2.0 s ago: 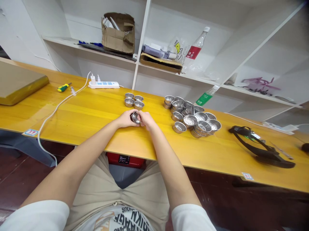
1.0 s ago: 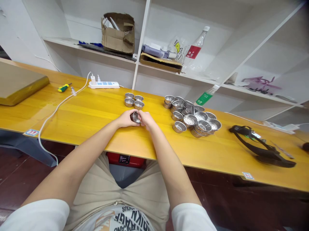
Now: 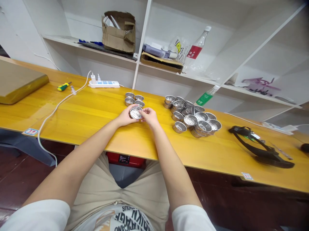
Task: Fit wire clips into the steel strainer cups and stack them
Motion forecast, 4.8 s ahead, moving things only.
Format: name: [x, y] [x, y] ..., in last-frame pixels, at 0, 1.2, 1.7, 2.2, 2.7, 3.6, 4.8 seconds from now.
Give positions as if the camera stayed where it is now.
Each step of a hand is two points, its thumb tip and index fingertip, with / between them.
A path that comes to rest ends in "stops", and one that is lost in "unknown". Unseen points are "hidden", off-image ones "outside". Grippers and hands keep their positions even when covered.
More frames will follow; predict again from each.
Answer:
small steel strainer cup: [136, 113] [136, 114] [136, 114] [136, 116] [119, 107] [121, 98] [121, 96]
left hand: [140, 120]/[138, 106] [135, 119]/[140, 108] [134, 119]/[138, 107] [139, 123]/[139, 109] [123, 112]/[119, 105] [121, 102]/[117, 96] [130, 106]/[123, 92]
right hand: [137, 110]/[142, 111] [141, 112]/[144, 112] [140, 113]/[143, 110] [138, 115]/[142, 113] [140, 113]/[142, 114] [140, 114]/[141, 114] [144, 108]/[147, 103]

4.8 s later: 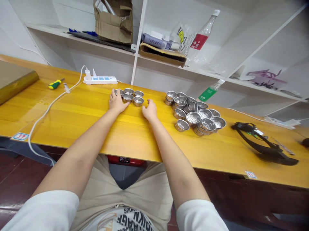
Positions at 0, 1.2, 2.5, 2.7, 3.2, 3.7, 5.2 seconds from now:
small steel strainer cup: [182, 125] [139, 113] [142, 112] stops
left hand: [129, 104]/[121, 89] [141, 118]/[142, 105] [139, 117]/[145, 104] [138, 117]/[144, 103] [139, 115]/[142, 101] [141, 114]/[142, 97] [141, 115]/[143, 101]
right hand: [144, 106]/[147, 100] [139, 114]/[136, 109] [138, 114]/[139, 116] [138, 113]/[138, 116] [136, 114]/[137, 114] [144, 110]/[139, 111] [145, 106]/[146, 108]

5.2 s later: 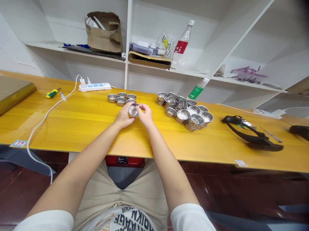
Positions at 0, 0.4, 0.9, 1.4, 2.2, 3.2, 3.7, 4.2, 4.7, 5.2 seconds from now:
thin wire clip: hidden hidden hidden hidden [143, 113] [137, 114] [135, 114] [137, 118] [140, 119] [140, 119]
left hand: [134, 116]/[135, 103] [132, 116]/[140, 106] [132, 117]/[139, 105] [134, 117]/[137, 104] [133, 121]/[134, 110] [129, 120]/[130, 109] [130, 121]/[131, 108] [131, 121]/[131, 108] [120, 103]/[118, 107] [119, 105]/[114, 111]
right hand: [137, 107]/[138, 109] [137, 107]/[138, 112] [137, 108]/[142, 113] [139, 104]/[144, 111] [143, 108]/[142, 111] [137, 113]/[138, 116] [135, 114]/[137, 115] [138, 115]/[137, 115] [151, 109]/[150, 111] [144, 116]/[143, 113]

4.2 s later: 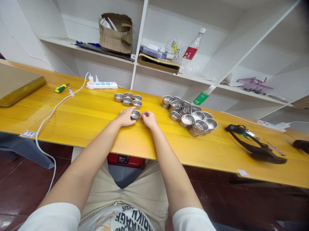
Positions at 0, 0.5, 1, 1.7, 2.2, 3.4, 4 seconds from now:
left hand: [135, 121]/[137, 108] [128, 103]/[125, 106] [126, 105]/[121, 109] [131, 108]/[127, 110] [137, 118]/[136, 109] [135, 119]/[137, 106] [135, 119]/[139, 107]
right hand: [143, 115]/[142, 115] [157, 111]/[156, 113] [149, 117]/[148, 114] [145, 121]/[147, 121] [147, 121]/[147, 121] [144, 112]/[145, 111] [145, 105]/[145, 113]

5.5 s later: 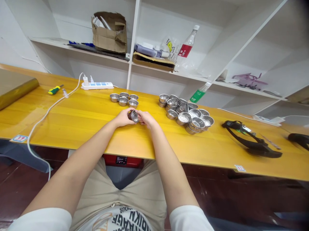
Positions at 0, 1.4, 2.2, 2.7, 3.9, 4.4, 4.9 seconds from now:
small steel strainer cup: [133, 116] [133, 111] [134, 113] [113, 104] [113, 101] stops
left hand: [137, 124]/[137, 112] [136, 119]/[135, 107] [135, 119]/[134, 106] [116, 109]/[110, 98] [116, 106]/[116, 107] [116, 106]/[111, 100] [121, 107]/[113, 93]
right hand: [135, 110]/[141, 116] [136, 107]/[138, 110] [136, 111]/[140, 112] [138, 111]/[140, 112] [166, 114]/[170, 113] [155, 111]/[159, 107] [126, 109]/[134, 95]

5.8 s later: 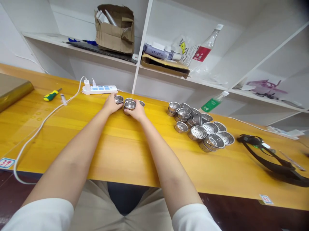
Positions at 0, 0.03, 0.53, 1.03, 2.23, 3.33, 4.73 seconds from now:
small steel strainer cup: [119, 102] [118, 102] [115, 106] [112, 107] [113, 106] [113, 106] [100, 100]
small steel strainer cup: [118, 99] [118, 99] [115, 103] [111, 103] [113, 104] [113, 105] [99, 98]
small steel strainer cup: [129, 108] [129, 108] [129, 111] [117, 97] [113, 102] [113, 103] [99, 96]
small steel strainer cup: [129, 105] [129, 105] [129, 108] [116, 94] [113, 99] [112, 100] [99, 94]
small steel strainer cup: [129, 100] [129, 100] [129, 100] [129, 100] [129, 100] [128, 103] [112, 101]
small steel strainer cup: [141, 104] [141, 104] [141, 104] [141, 104] [138, 95] [130, 98] [114, 95]
left hand: [123, 106]/[118, 95] [122, 106]/[117, 95] [119, 110]/[111, 95] [119, 110]/[111, 96] [118, 106]/[111, 97] [118, 106]/[110, 97] [105, 100]/[96, 89]
right hand: [125, 111]/[132, 101] [124, 111]/[131, 101] [124, 114]/[132, 103] [110, 100]/[121, 89] [133, 96]/[142, 91] [125, 100]/[132, 93] [109, 101]/[117, 91]

